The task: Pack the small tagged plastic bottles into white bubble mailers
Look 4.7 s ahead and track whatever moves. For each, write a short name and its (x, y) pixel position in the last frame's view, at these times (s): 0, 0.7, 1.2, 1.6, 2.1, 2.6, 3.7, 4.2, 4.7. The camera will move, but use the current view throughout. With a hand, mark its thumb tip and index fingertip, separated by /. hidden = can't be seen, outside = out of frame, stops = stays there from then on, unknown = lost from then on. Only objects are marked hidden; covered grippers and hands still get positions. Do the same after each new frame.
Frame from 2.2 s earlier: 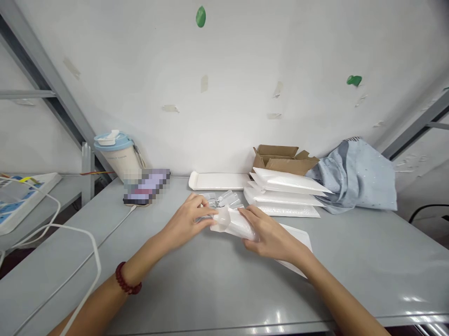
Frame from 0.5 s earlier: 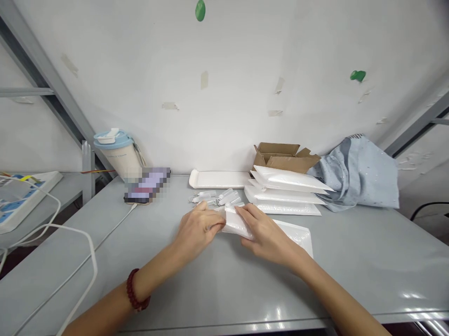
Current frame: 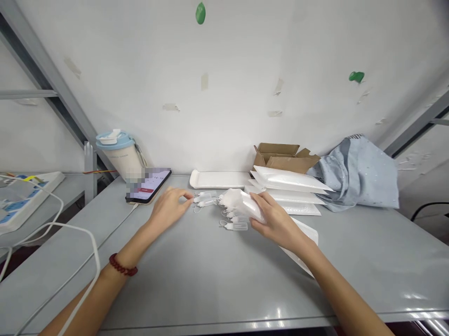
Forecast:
white bubble mailer: (270, 227) (271, 227) (266, 230) (263, 233) (263, 238) (248, 226) (273, 226) (304, 231) (303, 228)
small tagged plastic bottle: (207, 203) (207, 204) (216, 208) hidden hidden hidden hidden hidden hidden
left hand: (194, 199)/(195, 200) (198, 204)/(196, 208) (209, 207)/(208, 210) (225, 222)/(228, 224) (224, 233)/(225, 242) (216, 210)/(221, 211) (227, 226)/(234, 231) (275, 235)/(272, 240) (227, 197)/(230, 201)
right hand: (254, 219)/(246, 198) (254, 221)/(244, 202) (251, 227)/(240, 204) (248, 236)/(232, 210) (247, 244)/(229, 214) (244, 225)/(229, 209) (247, 223)/(244, 220) (264, 200)/(273, 213) (268, 207)/(276, 220)

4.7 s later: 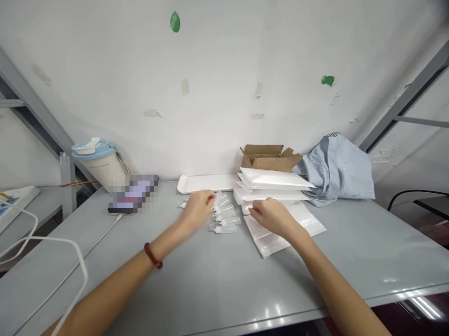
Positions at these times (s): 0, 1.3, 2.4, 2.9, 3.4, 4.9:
white bubble mailer: (208, 183) (213, 182) (211, 205) (236, 246) (235, 232) (249, 234)
left hand: (214, 201)/(217, 205) (201, 187)/(201, 191) (188, 221)/(193, 227) (223, 269)/(225, 266) (196, 218)/(200, 205) (181, 212)/(184, 215)
right hand: (254, 208)/(263, 220) (244, 209)/(249, 217) (265, 185)/(257, 190) (227, 271)/(218, 213) (234, 251)/(216, 217) (233, 235)/(221, 211)

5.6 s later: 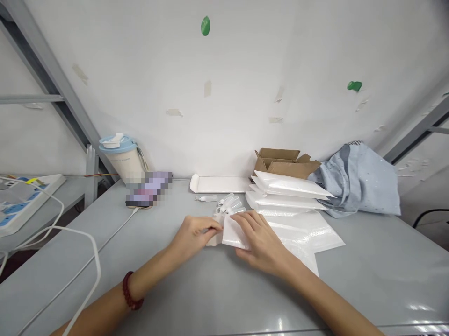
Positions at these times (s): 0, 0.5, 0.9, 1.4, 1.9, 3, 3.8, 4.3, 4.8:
white bubble mailer: (265, 242) (264, 237) (266, 236) (266, 241) (266, 242) (307, 271) (270, 239) (268, 246) (268, 248)
small tagged plastic bottle: (208, 199) (208, 199) (206, 199) (221, 225) hidden hidden hidden hidden hidden
small tagged plastic bottle: hidden hidden hidden hidden hidden (237, 236) (216, 218) hidden hidden
left hand: (219, 229)/(224, 234) (200, 201)/(201, 198) (195, 200)/(197, 204) (214, 223)/(215, 230) (221, 236)/(219, 258) (224, 236)/(228, 236) (204, 212)/(202, 219) (225, 235)/(230, 242) (221, 240)/(224, 252)
right hand: (242, 245)/(230, 221) (243, 239)/(233, 216) (245, 235)/(236, 213) (245, 240)/(233, 219) (244, 246)/(228, 227) (321, 275)/(307, 228) (253, 241)/(240, 214) (246, 253)/(230, 221) (243, 260)/(225, 227)

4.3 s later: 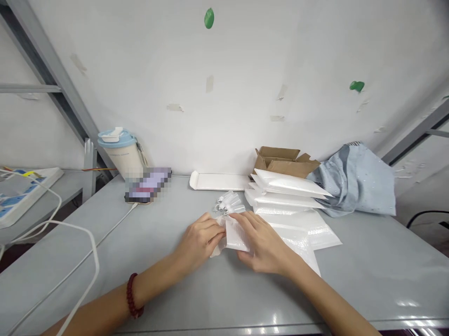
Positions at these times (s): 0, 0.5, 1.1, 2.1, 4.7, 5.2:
white bubble mailer: (267, 243) (266, 244) (260, 238) (262, 227) (306, 232) (306, 232)
left hand: (224, 231)/(229, 238) (219, 236)/(223, 248) (218, 222)/(212, 223) (220, 241)/(237, 215) (215, 190)/(214, 186) (215, 187)/(215, 187)
right hand: (244, 249)/(229, 218) (241, 256)/(224, 224) (244, 249)/(229, 218) (246, 227)/(232, 215) unknown

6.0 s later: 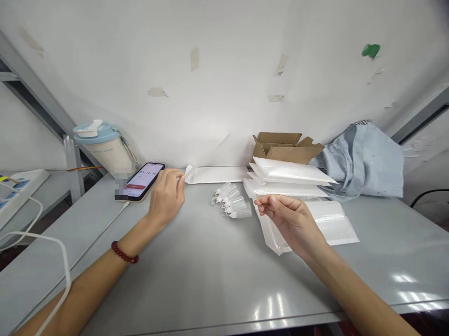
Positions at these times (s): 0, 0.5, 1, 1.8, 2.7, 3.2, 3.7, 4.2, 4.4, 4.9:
white bubble mailer: (207, 157) (234, 192) (242, 192) (234, 247) (257, 234) (267, 234) (275, 229) (278, 235) (277, 240) (275, 248)
small tagged plastic bottle: (241, 215) (241, 215) (241, 215) hidden hidden hidden hidden (226, 215) hidden hidden
left hand: (182, 178)/(185, 178) (205, 209)/(210, 212) (199, 203)/(205, 209) (222, 219)/(218, 227) (223, 228)/(226, 234) (222, 212)/(215, 227) (213, 208)/(217, 198) (215, 212)/(221, 216) (223, 226)/(230, 238) (214, 212)/(219, 214)
right hand: (269, 198)/(261, 203) (269, 223)/(264, 228) (263, 222)/(258, 231) (237, 243)/(240, 214) (249, 252)/(238, 218) (250, 244)/(241, 224) (255, 224)/(254, 210) (248, 230)/(245, 205) (246, 238)/(238, 213) (251, 258)/(235, 223)

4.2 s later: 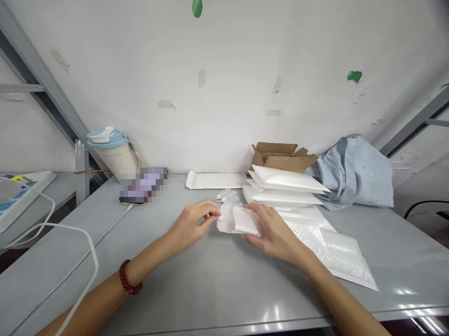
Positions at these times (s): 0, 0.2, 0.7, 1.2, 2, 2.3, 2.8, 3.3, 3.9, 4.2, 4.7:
white bubble mailer: (274, 235) (273, 240) (271, 248) (271, 252) (271, 243) (269, 242) (274, 245) (271, 251) (270, 250) (269, 244) (269, 242)
small tagged plastic bottle: (237, 216) (237, 216) (237, 216) (238, 219) (224, 232) (221, 227) hidden hidden hidden hidden hidden
small tagged plastic bottle: hidden hidden (235, 212) (235, 212) (235, 212) (235, 212) (235, 212) (235, 212) (233, 212) (215, 206) (222, 232)
left hand: (216, 215)/(222, 219) (223, 229)/(229, 241) (214, 216)/(219, 218) (224, 220)/(224, 227) (216, 227)/(212, 234) (212, 217)/(208, 225) (222, 253)/(213, 264) (216, 217)/(218, 218) (219, 213)/(219, 219) (202, 205)/(198, 214) (215, 228)/(212, 237)
right hand: (247, 234)/(244, 209) (244, 241)/(238, 217) (249, 260)/(235, 227) (250, 274)/(232, 238) (245, 244)/(237, 215) (246, 244)/(239, 213) (246, 257)/(232, 223) (243, 265)/(227, 237) (243, 264)/(227, 236) (246, 246)/(235, 219) (245, 245)/(236, 217)

